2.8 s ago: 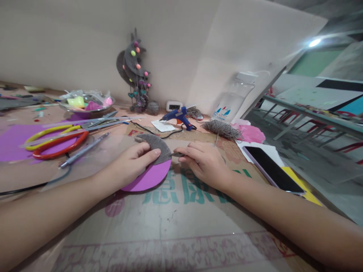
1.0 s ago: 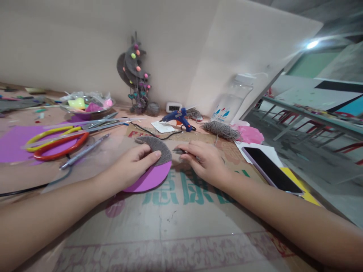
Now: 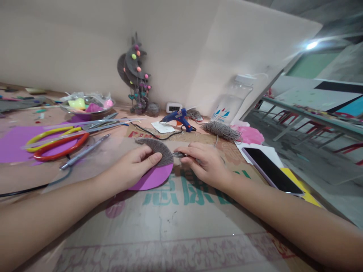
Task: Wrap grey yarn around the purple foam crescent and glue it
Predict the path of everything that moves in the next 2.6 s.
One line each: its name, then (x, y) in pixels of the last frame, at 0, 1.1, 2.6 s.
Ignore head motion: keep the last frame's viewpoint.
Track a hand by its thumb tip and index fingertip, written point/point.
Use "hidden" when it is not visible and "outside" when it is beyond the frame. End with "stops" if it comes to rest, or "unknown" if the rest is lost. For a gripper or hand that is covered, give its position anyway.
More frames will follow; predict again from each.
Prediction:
left hand: (164, 154)/(156, 165) (162, 152)/(148, 164) (162, 151)/(151, 164)

